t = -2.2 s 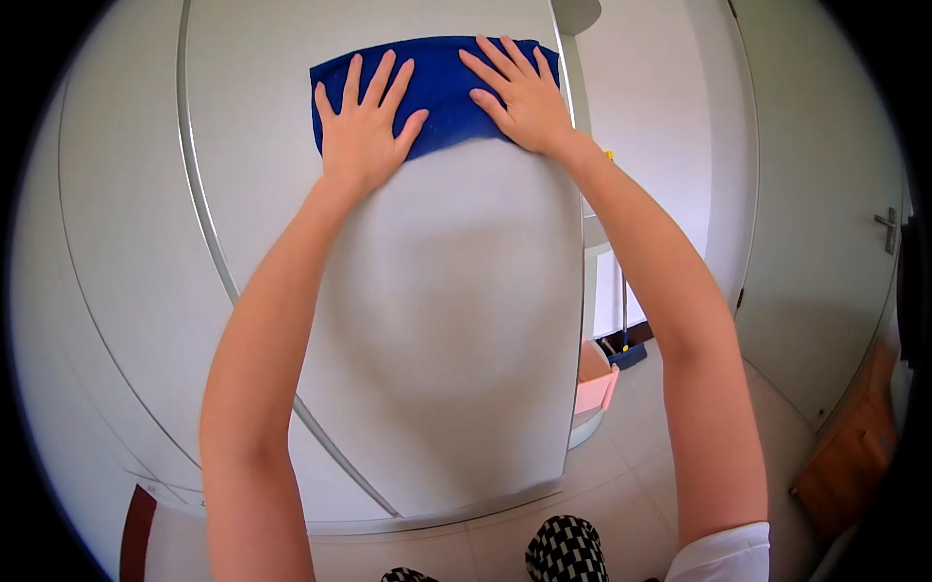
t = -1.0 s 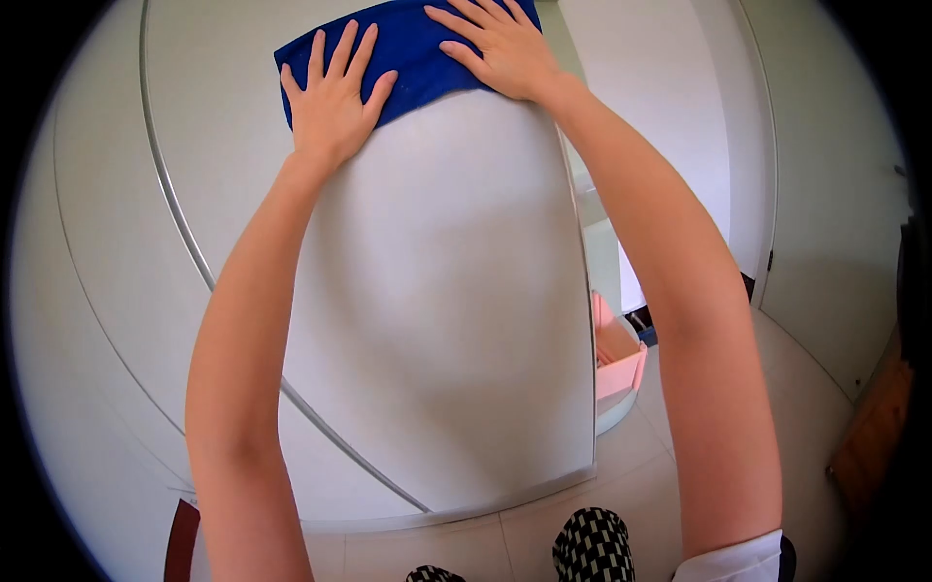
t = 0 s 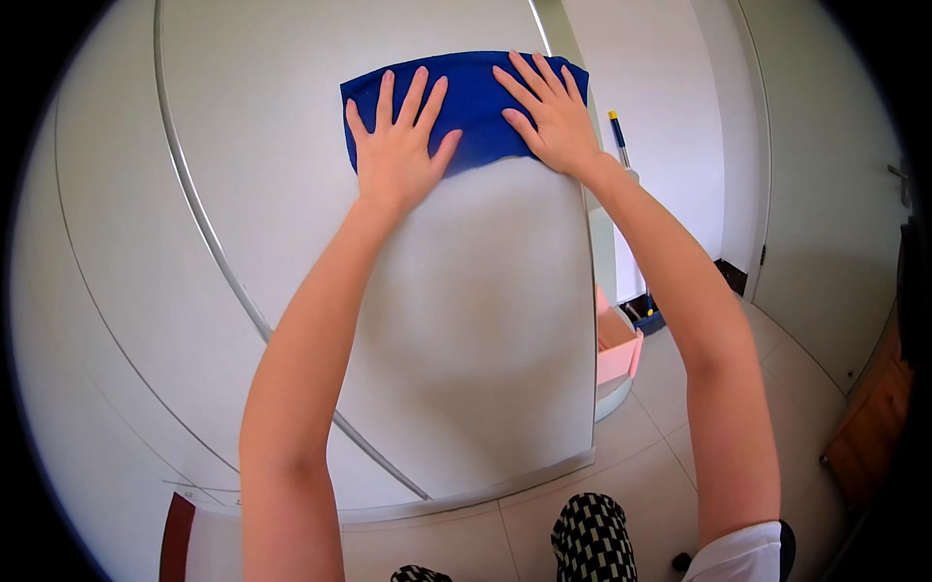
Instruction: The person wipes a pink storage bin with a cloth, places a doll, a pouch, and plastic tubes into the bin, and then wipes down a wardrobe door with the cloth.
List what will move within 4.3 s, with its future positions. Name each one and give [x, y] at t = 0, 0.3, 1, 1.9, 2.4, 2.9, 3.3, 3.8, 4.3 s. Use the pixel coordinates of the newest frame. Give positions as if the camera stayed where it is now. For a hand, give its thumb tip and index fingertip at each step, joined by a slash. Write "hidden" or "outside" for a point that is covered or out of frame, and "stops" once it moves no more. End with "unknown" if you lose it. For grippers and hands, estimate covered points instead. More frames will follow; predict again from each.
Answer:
blue cleaning cloth: [467, 111] [469, 111] [478, 114] [453, 171] [439, 206] [432, 211] [429, 228] [391, 224] [378, 248]

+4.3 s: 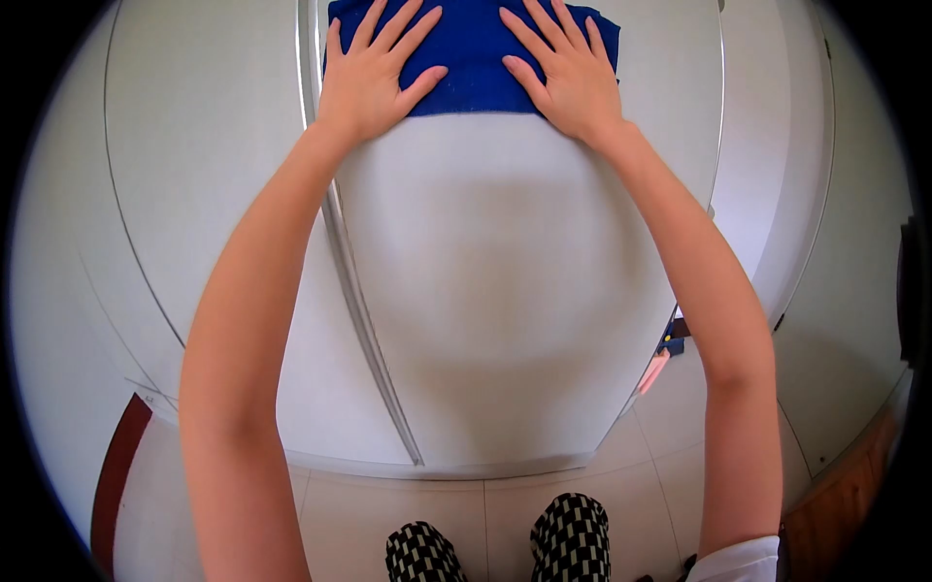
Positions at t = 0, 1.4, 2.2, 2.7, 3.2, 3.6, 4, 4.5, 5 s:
blue cleaning cloth: [475, 49] [433, 75] [417, 78] [420, 65] [422, 68] [423, 70] [423, 71] [423, 72] [420, 78]
left hand: [442, 69]/[447, 11] [403, 107]/[401, 50] [394, 113]/[396, 50] [404, 98]/[392, 31] unknown
right hand: [510, 61]/[512, 11] [467, 94]/[456, 40] [457, 85]/[435, 36] [475, 72]/[454, 18] unknown

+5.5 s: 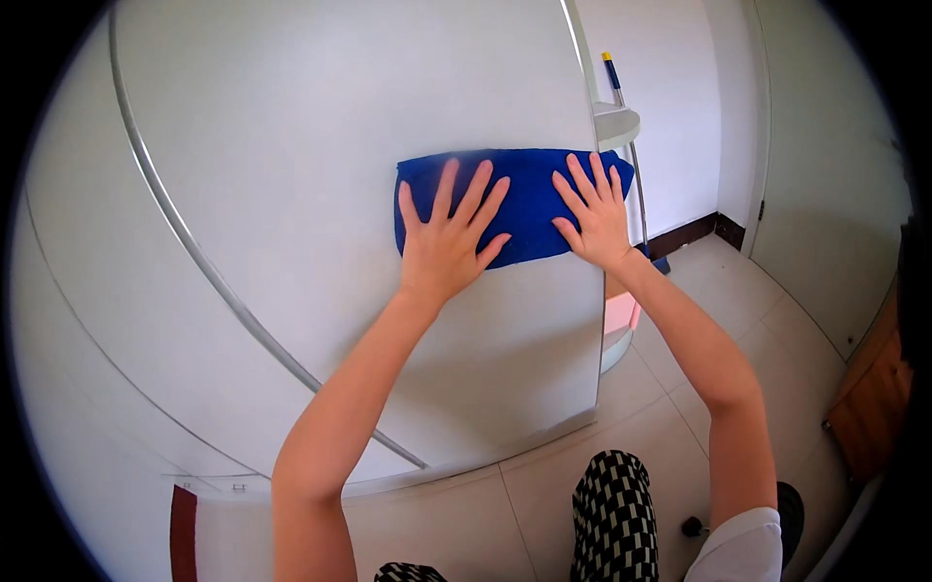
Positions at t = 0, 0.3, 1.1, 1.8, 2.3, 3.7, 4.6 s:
blue cleaning cloth: [518, 207] [519, 205] [524, 205] [526, 202] [528, 199] [527, 203] [508, 226]

